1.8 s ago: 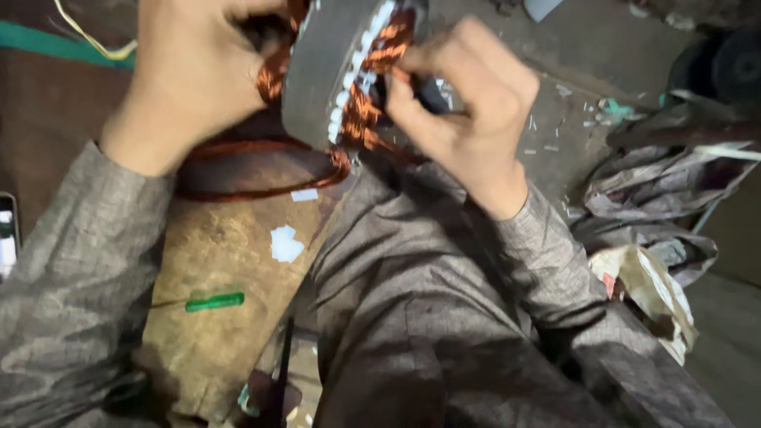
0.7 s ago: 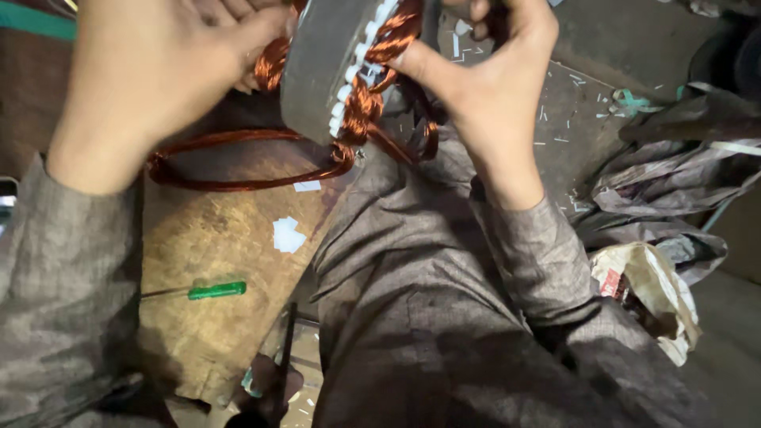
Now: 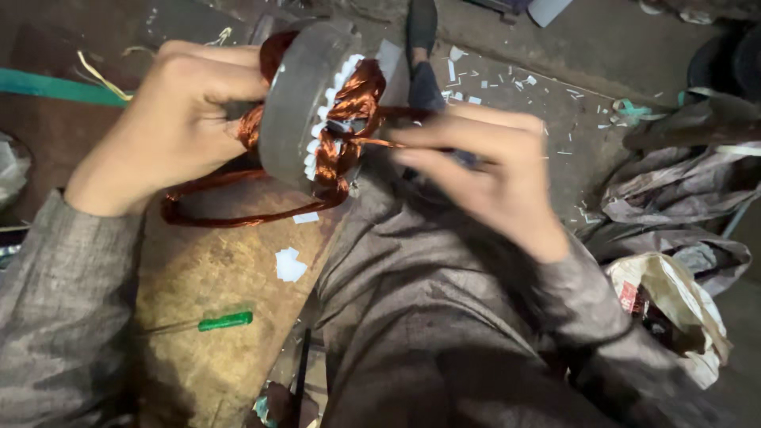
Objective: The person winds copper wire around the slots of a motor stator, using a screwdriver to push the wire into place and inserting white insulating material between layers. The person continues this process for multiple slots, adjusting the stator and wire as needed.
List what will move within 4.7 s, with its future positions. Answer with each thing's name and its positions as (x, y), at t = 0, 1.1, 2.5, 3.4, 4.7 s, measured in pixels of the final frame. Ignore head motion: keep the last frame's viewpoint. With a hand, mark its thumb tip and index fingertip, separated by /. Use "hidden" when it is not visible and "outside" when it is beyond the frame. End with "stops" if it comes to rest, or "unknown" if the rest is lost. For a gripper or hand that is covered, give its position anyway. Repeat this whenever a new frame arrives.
motor stator with copper windings: (312, 107) (333, 99) (307, 111) (298, 118) (320, 127)
copper wire coil: (386, 128) (396, 149) (380, 166) (400, 158) (372, 143)
left hand: (308, 118)/(304, 81) (287, 121)/(310, 89) (287, 98)/(275, 103) (343, 146)/(266, 121) (326, 139)/(323, 124)
right hand: (395, 157)/(396, 135) (372, 146)/(377, 138) (376, 146)/(370, 129) (440, 214)/(414, 183) (361, 111)/(415, 77)

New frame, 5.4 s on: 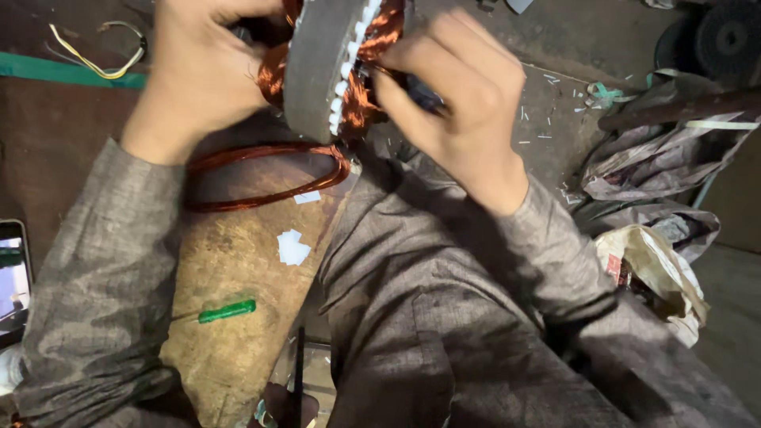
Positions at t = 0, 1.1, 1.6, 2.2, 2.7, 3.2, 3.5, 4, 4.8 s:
motor stator with copper windings: (331, 62) (348, 76) (338, 85) (353, 25) (353, 25) (353, 25) (353, 25) (323, 49) (328, 45)
copper wire coil: (371, 77) (395, 73) (378, 73) hidden hidden hidden hidden hidden hidden
small white insulation paper: (307, 197) (307, 197) (307, 197) (307, 197) (336, 209) (368, 221) (394, 222) (365, 54) hidden
left hand: (314, 55)/(295, 30) (311, 79)/(279, 48) (297, 56)/(280, 49) (194, 223)/(201, 222) (313, 234)/(305, 230) (349, 253)/(334, 232) (359, 245)/(340, 227) (269, 33)/(255, 23) (315, 43)/outside
right hand: (372, 66)/(397, 55) (412, 66)/(426, 69) (377, 78)/(399, 82) (322, 238)/(298, 211) (329, 235)/(317, 224) (362, 228)/(359, 216) (385, 230)/(385, 212) (366, 62)/(382, 56) (356, 45)/(371, 35)

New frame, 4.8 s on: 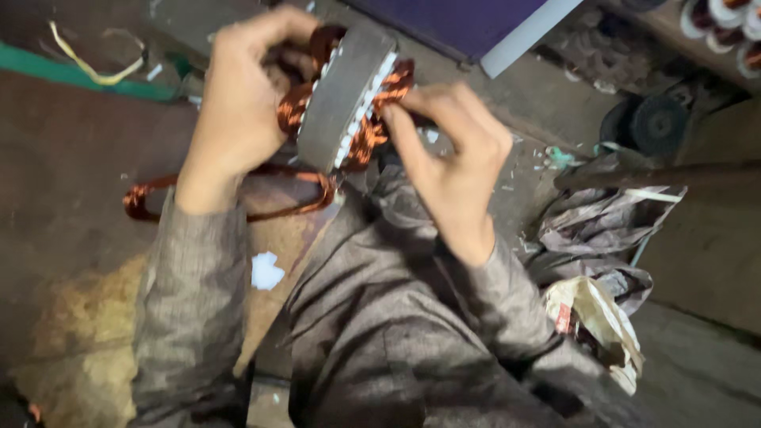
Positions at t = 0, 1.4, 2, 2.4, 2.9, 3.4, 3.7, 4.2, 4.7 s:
motor stator with copper windings: (347, 97) (310, 128) (312, 143) (320, 134) (341, 143) (350, 136) (355, 131) (360, 118) (357, 120)
left hand: (343, 97)/(336, 53) (256, 144)/(291, 110) (295, 171)/(322, 132) (308, 150)/(324, 114) (288, 137)/(308, 114) (315, 134)/(332, 101) (324, 138)/(326, 104) (308, 129)/(316, 104) (314, 134)/(322, 104)
right hand: (383, 107)/(397, 101) (365, 227)/(366, 220) (359, 181)/(359, 169) (348, 158)/(348, 141) (371, 169)/(388, 156) (375, 165)/(386, 155) (378, 165)/(396, 165) (399, 160)/(407, 144) (419, 182)/(431, 150)

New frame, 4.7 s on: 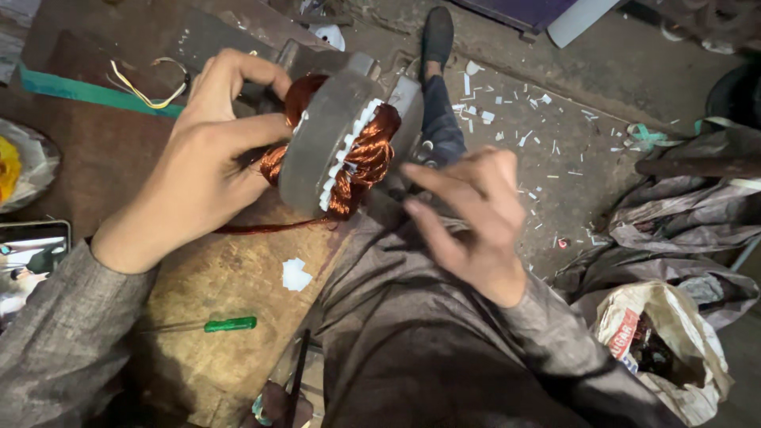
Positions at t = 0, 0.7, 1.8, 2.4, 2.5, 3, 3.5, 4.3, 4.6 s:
motor stator with copper windings: (333, 145) (332, 163) (339, 116) (339, 116) (339, 116) (338, 119) stops
small white insulation paper: hidden hidden (324, 265) (393, 265) (390, 241) (364, 153) (362, 153) hidden hidden
left hand: (288, 167)/(289, 137) (272, 187)/(283, 156) (326, 274)/(314, 266) (381, 271)/(371, 258) (369, 249)/(350, 238) (331, 196)/(303, 121) (339, 197)/(305, 131) (342, 207)/(307, 125) (335, 199)/(289, 113)
right hand: (405, 206)/(415, 171) (366, 198)/(378, 189) (338, 268)/(333, 257) (398, 264)/(399, 250) (398, 239)/(402, 226) (377, 158)/(383, 143) (376, 164)/(382, 145) (367, 164)/(370, 150) (363, 164)/(367, 145)

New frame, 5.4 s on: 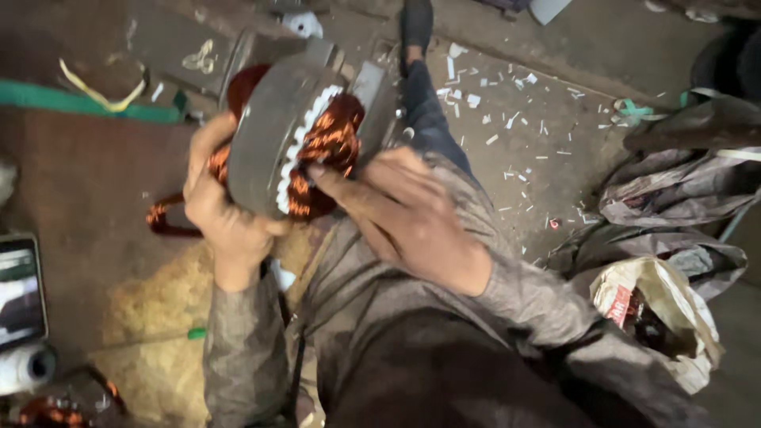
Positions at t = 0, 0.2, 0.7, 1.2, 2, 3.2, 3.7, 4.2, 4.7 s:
motor stator with copper windings: (285, 143) (269, 161) (293, 170) (272, 141) stops
left hand: (290, 207)/(245, 118) (223, 133)/(223, 115) (283, 169)/(247, 163) (336, 257)/(343, 256) (374, 277)/(343, 171) (344, 283)/(342, 168) (330, 276)/(334, 180) (433, 297)/(338, 197) (350, 246)/(328, 211)
right hand: (329, 199)/(312, 163) (344, 217)/(339, 180) (360, 215)/(360, 177) (387, 168)/(404, 115) (322, 194)/(325, 183) (381, 174)/(377, 163) (353, 175)/(349, 165) (350, 180)/(348, 168) (411, 156)/(406, 148)

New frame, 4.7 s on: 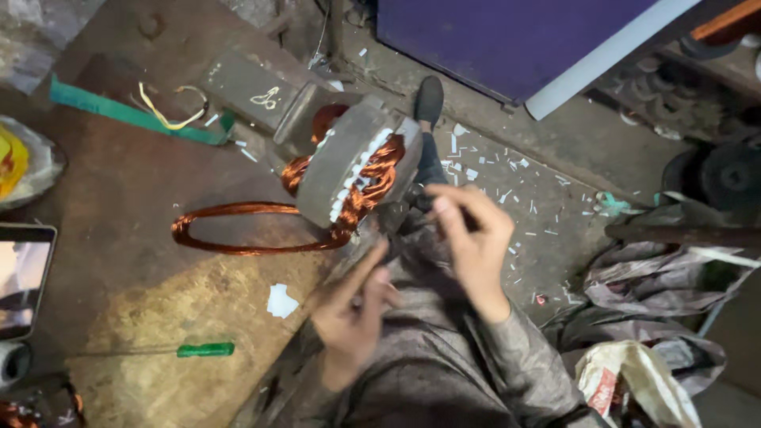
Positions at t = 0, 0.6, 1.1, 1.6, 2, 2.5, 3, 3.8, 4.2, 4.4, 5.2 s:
motor stator with copper windings: (347, 164) (333, 179) (311, 185) (303, 186) (301, 170) (322, 167) (334, 165) (355, 171) (342, 154) stops
green-handled screwdriver: (183, 351) (183, 351) (183, 351) (183, 351) (183, 351) (183, 351) (183, 351) (183, 351) (183, 351) (183, 351) (312, 333)
metal vise handle: hidden (419, 182) (411, 235) (427, 178) (459, 204) (459, 204) (447, 149) (404, 228) (394, 211) stops
left hand: (386, 264)/(368, 232) (319, 167)/(311, 108) (309, 174)/(290, 90) (252, 151)/(280, 132) (228, 191)/(256, 135) (312, 199)/(282, 150) (321, 200)/(287, 151) (350, 198)/(315, 130) (303, 236)/(258, 162) (200, 275)/(182, 261) (277, 360)/(283, 335)
right hand: (446, 194)/(441, 187) (411, 168)/(407, 168) (359, 371)/(371, 345) (380, 208)/(388, 204) (344, 227)/(407, 143) (357, 225)/(426, 139) (443, 139)/(439, 131) (397, 253)/(385, 250) (417, 174)/(429, 160) (399, 158)/(409, 154) (318, 366)/(303, 332)

